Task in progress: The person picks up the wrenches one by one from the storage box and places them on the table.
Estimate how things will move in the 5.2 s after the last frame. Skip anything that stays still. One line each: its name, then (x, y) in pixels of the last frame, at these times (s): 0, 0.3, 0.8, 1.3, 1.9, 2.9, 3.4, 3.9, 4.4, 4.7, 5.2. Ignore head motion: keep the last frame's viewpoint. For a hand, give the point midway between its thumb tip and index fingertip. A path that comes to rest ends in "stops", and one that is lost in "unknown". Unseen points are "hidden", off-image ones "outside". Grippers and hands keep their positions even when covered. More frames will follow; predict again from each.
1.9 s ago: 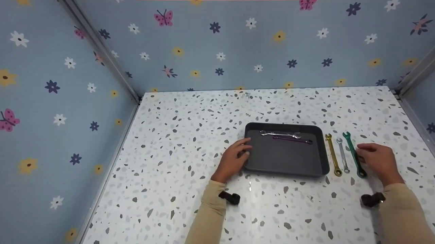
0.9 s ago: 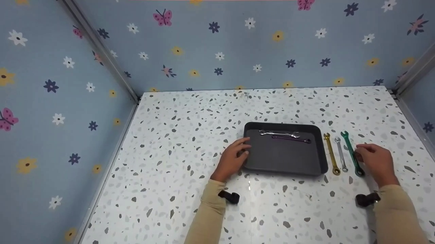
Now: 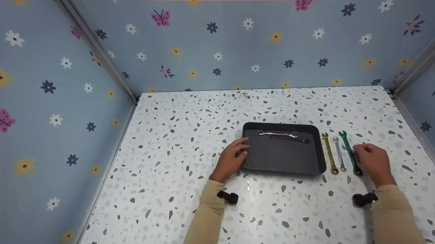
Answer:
right hand: (348, 142) (347, 143) (347, 144) (346, 144) (342, 138) (310, 126) (300, 125) (294, 126) (290, 127) stops

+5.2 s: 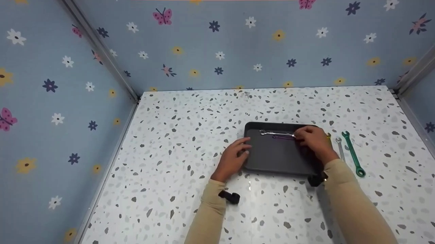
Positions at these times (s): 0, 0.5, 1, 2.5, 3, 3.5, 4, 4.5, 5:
right hand: (291, 129) (291, 129) (291, 131) (287, 139) (286, 140) stops

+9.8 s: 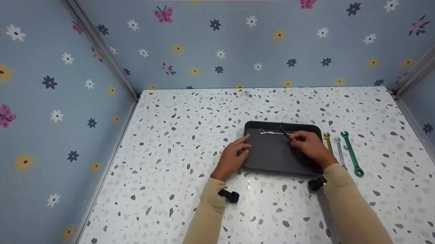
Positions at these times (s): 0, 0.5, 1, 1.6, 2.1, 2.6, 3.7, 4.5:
purple wrench: (290, 139) (290, 138) (290, 137) (292, 137) (294, 138) (297, 136) (308, 137) (321, 137)
right hand: (286, 138) (285, 136) (285, 135) (286, 135) (288, 134) (291, 133) (301, 133) (314, 132)

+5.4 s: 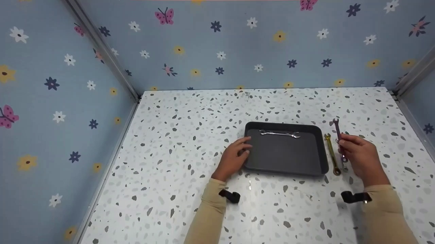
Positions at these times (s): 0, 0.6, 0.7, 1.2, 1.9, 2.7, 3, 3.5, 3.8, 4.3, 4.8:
purple wrench: (341, 139) (350, 142) (351, 142) (359, 146) (365, 149) stops
right hand: (333, 134) (341, 137) (343, 138) (349, 141) (354, 144) (358, 145) stops

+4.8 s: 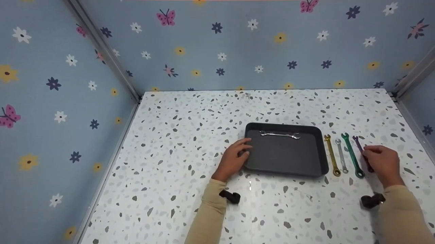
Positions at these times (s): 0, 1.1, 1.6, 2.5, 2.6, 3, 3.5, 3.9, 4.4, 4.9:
right hand: (358, 146) (310, 126) (296, 124) (282, 122) (281, 122) (280, 123) (279, 124) (277, 127) (275, 129) (276, 132)

